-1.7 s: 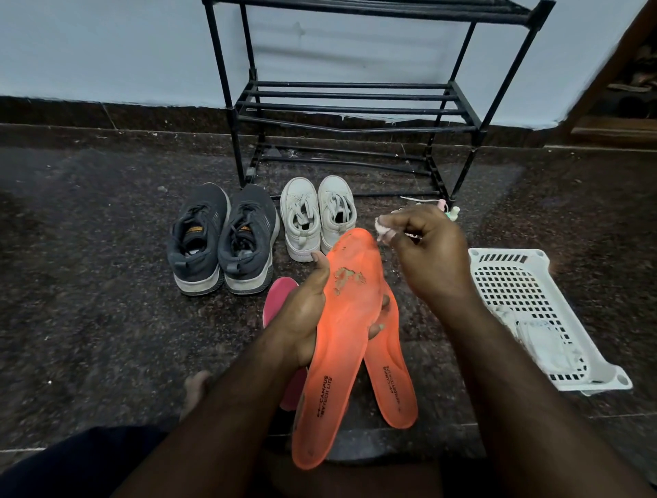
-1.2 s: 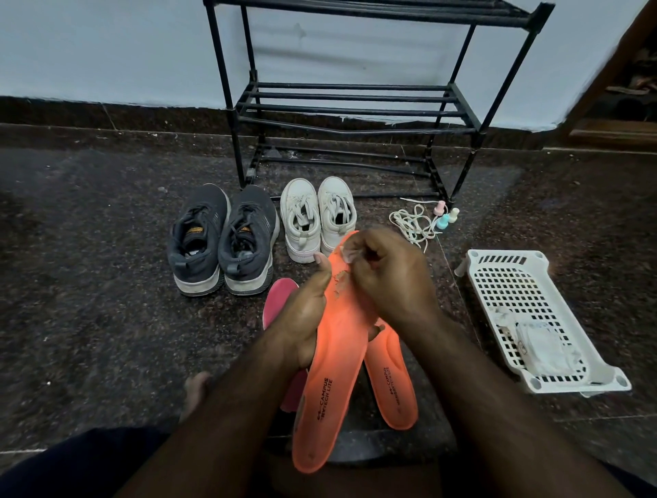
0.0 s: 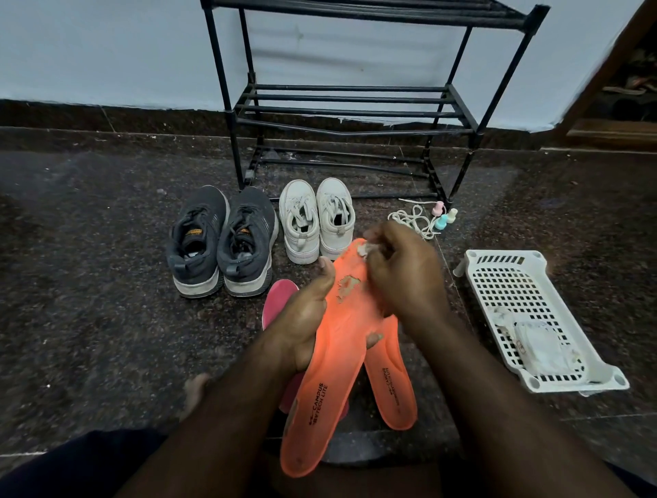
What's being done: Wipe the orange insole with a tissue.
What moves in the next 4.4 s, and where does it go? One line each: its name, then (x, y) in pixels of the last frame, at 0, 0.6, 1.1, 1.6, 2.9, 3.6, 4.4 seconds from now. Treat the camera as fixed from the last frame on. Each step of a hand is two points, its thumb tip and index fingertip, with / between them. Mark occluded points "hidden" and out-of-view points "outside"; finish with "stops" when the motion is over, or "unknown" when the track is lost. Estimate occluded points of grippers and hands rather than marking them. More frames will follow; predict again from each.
orange insole: (337, 349) (335, 344) (336, 346) (337, 349) (334, 331) (327, 316) (328, 316)
small white tissue: (365, 249) (355, 255) (334, 266) (367, 247) (352, 266) (325, 274) (351, 281)
left hand: (358, 244)/(371, 267) (329, 252)/(385, 273) unknown
right hand: (378, 250)/(368, 237) (368, 253)/(353, 243) (342, 269)/(336, 261) (375, 247)/(369, 240) (366, 274)/(355, 265) (340, 284)/(328, 278) (344, 278)/(345, 268)

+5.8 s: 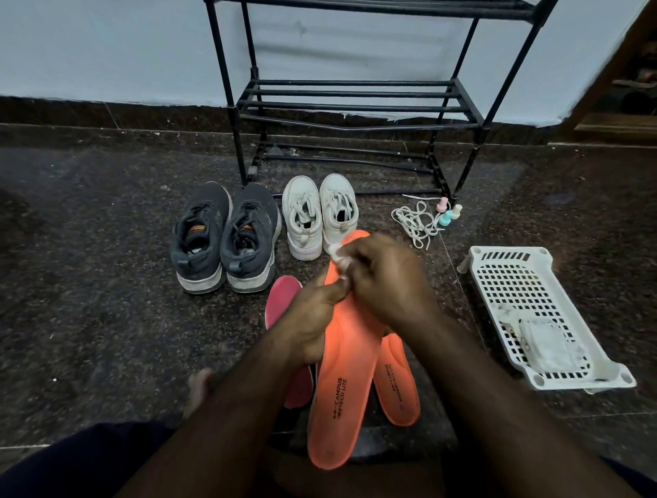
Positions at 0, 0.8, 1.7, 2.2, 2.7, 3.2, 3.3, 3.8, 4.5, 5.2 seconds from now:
orange insole: (349, 344) (336, 330) (337, 278) (338, 286) (315, 264) (324, 242) (322, 237) (314, 243) (305, 248) (305, 246)
small white tissue: (338, 256) (324, 289) (348, 253) (335, 266) (323, 311) (331, 286) (325, 295) (315, 314) (321, 311) (327, 299)
left hand: (360, 278)/(367, 267) (306, 246)/(352, 270) (325, 259)/(370, 268) (321, 255)/(365, 268) (284, 241)/(340, 250) (313, 251)/(355, 258) (304, 249)/(351, 254) (296, 243)/(339, 250) (286, 245)/(328, 243) (295, 246)/(324, 243)
right hand: (351, 258)/(344, 249) (332, 288)/(328, 287) (351, 256)/(349, 245) (340, 266)/(334, 259) (331, 306)/(327, 311) (338, 280)/(332, 275) (334, 291)/(326, 290) (321, 313)/(317, 316) (331, 306)/(326, 309) (336, 296)/(328, 294)

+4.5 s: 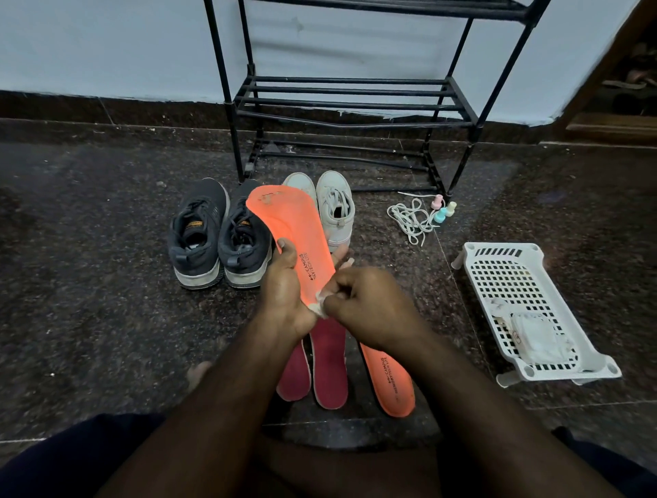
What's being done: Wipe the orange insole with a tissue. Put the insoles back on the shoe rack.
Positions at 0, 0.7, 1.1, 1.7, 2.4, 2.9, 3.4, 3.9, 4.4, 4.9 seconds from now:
orange insole: (304, 242) (300, 242) (305, 244) (323, 258) (356, 297) (363, 300) (419, 318) (424, 310) stops
small white tissue: (319, 304) (325, 292) (340, 282) (439, 275) (507, 306) (506, 313) stops
pink insole: (294, 372) (294, 372) (294, 372) (294, 372) (294, 372) (294, 372) (294, 372) (294, 372) (288, 334) (299, 266)
pink insole: (328, 356) (328, 356) (328, 356) (328, 356) (328, 356) (328, 356) (328, 356) (328, 356) (327, 342) (353, 267)
left hand: (284, 240)/(325, 239) (293, 241)/(322, 239) (300, 242)/(332, 245) (319, 258)/(337, 256) (371, 306)/(379, 296) (375, 311)/(381, 301) (346, 312)/(342, 296) (296, 341)/(264, 326) (284, 355)/(278, 344) (300, 294)/(297, 267)
right hand: (329, 299)/(324, 302) (334, 290)/(326, 288) (345, 290)/(341, 276) (446, 280)/(440, 273) (526, 289)/(522, 294) (492, 283)/(490, 283) (443, 320)/(444, 316) (382, 329)/(395, 329) (339, 357)/(348, 351) (364, 298)/(367, 286)

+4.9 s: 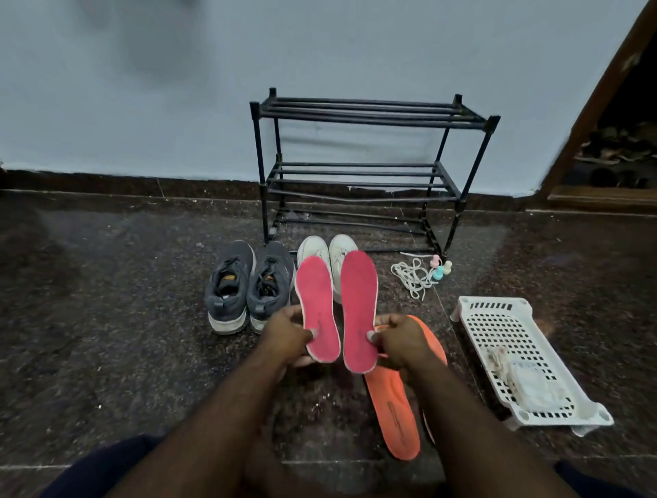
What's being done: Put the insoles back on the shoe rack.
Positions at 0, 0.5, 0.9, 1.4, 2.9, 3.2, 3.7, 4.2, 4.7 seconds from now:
orange insole: (433, 347) (433, 347) (433, 347) (433, 347) (417, 374) (424, 338) (410, 192) (393, 189) (391, 184)
orange insole: (390, 398) (390, 398) (390, 398) (390, 398) (374, 371) (370, 348) (362, 196) (359, 186) (363, 183)
pink insole: (317, 308) (307, 175) (301, 173) stops
pink insole: (359, 310) (343, 172) (328, 169) stops
left hand: (316, 334)/(314, 312) (301, 188)/(300, 184) (297, 183)/(295, 178) (297, 180)/(291, 177) (387, 397)/(389, 374) (374, 371)/(377, 336) (360, 205)/(366, 182) (353, 180)/(359, 168) (353, 172)/(351, 172)
right hand: (369, 339)/(371, 328) (350, 189)/(353, 183) (334, 183)/(336, 178) (336, 180)/(341, 181) (442, 379)/(441, 378) (451, 360)/(443, 345) (429, 202)/(421, 186) (402, 182)/(399, 177) (405, 180)/(405, 182)

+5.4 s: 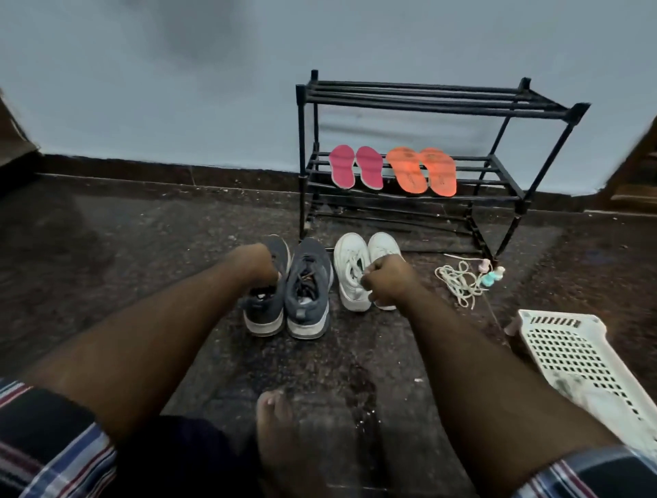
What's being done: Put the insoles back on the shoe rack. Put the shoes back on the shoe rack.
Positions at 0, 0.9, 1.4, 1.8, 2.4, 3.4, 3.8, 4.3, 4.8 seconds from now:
dark grey sneaker: (266, 293) (272, 263) (306, 154) (353, 28) (355, 53) (352, 38) (352, 38) (352, 38) (342, 87)
dark grey sneaker: (309, 287) (311, 278) (367, 199) (405, 100) (409, 103) (382, 123) (383, 130) (383, 142) (381, 151)
left hand: (275, 274)/(262, 276) (271, 306)/(260, 292) (296, 176)/(297, 184) (340, 41)/(337, 38) (345, 45)/(331, 68) (398, 24)/(398, 34) (398, 27)/(401, 33) (391, 34)/(383, 28) (363, 43)/(341, 37)
right hand: (365, 285)/(366, 287) (325, 275)/(331, 274) (400, 149)/(400, 148) (458, 19)/(453, 20) (454, 32)/(450, 30) (410, 37)/(408, 42) (413, 35)/(405, 38) (399, 48)/(408, 41) (393, 51)/(400, 50)

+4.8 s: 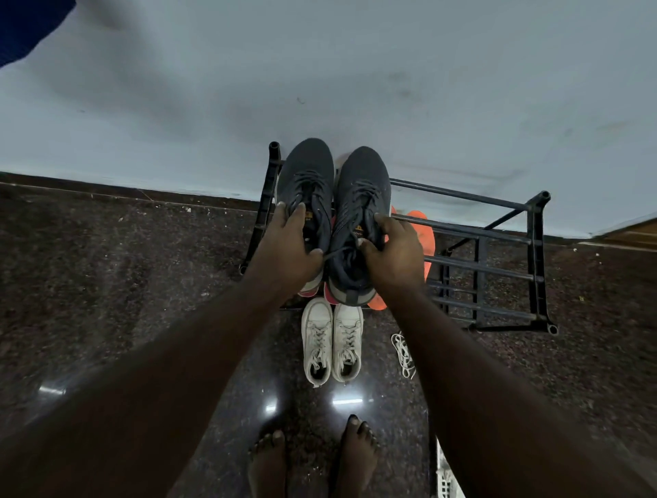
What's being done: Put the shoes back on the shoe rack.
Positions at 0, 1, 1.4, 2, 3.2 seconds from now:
dark grey sneaker: (305, 211) (259, 215) stops
white sneaker: (317, 342) (317, 342) (317, 342) (326, 375) (415, 231)
white sneaker: (347, 341) (347, 341) (347, 341) (363, 380) (476, 235)
left hand: (320, 248)/(296, 200) (291, 349)/(295, 320) (316, 382)/(306, 380) (318, 414)/(307, 407) (411, 271)/(401, 271)
right hand: (361, 243)/(375, 219) (376, 350)/(378, 358) (355, 378)/(364, 377) (365, 411)/(364, 413) (490, 264)/(486, 276)

